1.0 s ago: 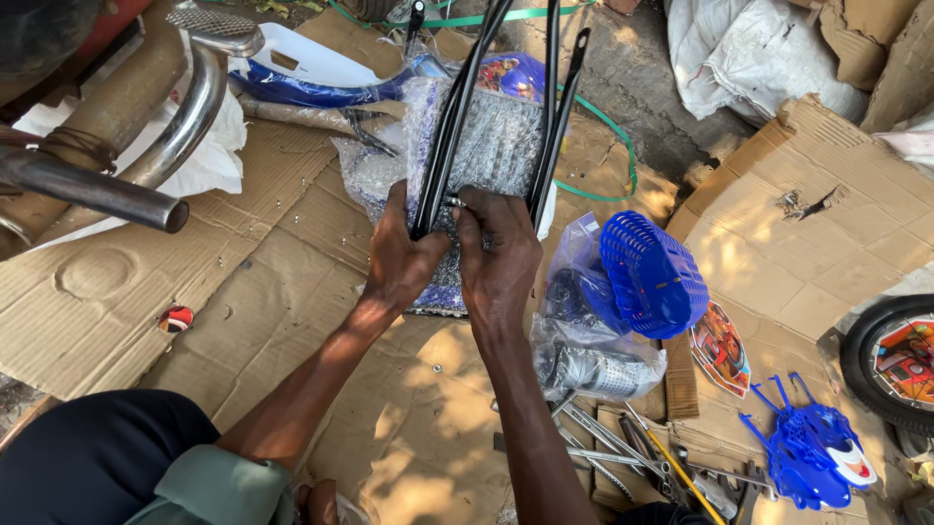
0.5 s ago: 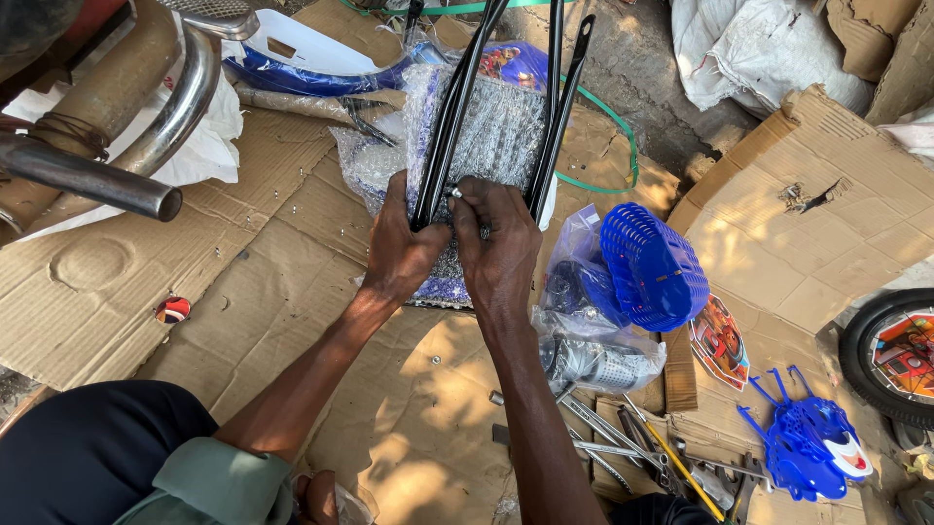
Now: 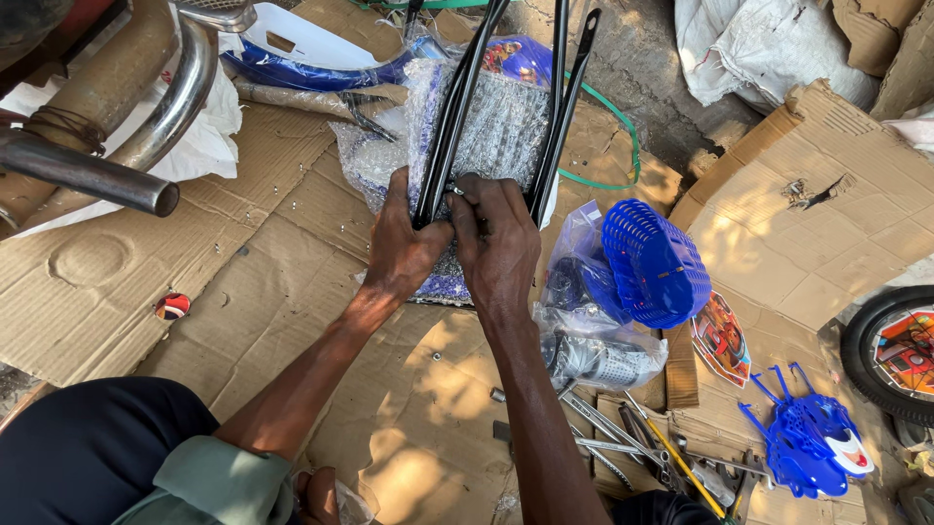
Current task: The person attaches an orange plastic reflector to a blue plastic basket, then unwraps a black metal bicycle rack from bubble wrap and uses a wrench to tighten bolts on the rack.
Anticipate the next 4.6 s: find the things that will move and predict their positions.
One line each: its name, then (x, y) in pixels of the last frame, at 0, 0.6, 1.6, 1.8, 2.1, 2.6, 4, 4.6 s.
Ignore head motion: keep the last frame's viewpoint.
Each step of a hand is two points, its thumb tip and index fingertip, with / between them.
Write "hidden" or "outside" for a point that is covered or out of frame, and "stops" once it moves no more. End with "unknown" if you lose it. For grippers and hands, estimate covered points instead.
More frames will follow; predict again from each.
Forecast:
black metal bicycle rack with bubble-wrapped pad: (487, 141) (488, 136) (487, 141) (489, 141) (493, 142) (479, 158) (504, 160) (502, 154)
small silver nut: (435, 354) (435, 354) (435, 354) (435, 354) (435, 354) hidden (557, 215) (522, 197)
left hand: (442, 224)/(428, 182) (440, 223)/(425, 177) (443, 226)/(428, 178) (445, 225)/(425, 178) (444, 229)/(416, 167) (420, 228)/(430, 194) (460, 230)/(438, 182) (461, 231)/(440, 179)
right hand: (454, 198)/(465, 185) (452, 191)/(466, 183) (456, 190)/(469, 186) (456, 189)/(467, 183) (459, 195)/(468, 183) (438, 310)/(437, 287) (551, 226)/(560, 207) (514, 210)/(525, 193)

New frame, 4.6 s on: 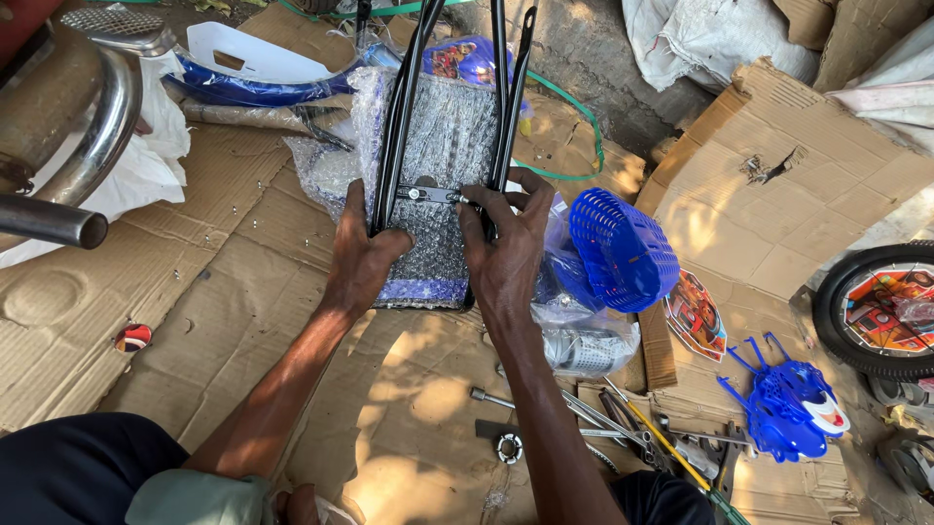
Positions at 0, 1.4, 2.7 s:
left hand: (409, 237)/(385, 187) (403, 240)/(370, 188) (404, 254)/(358, 194)

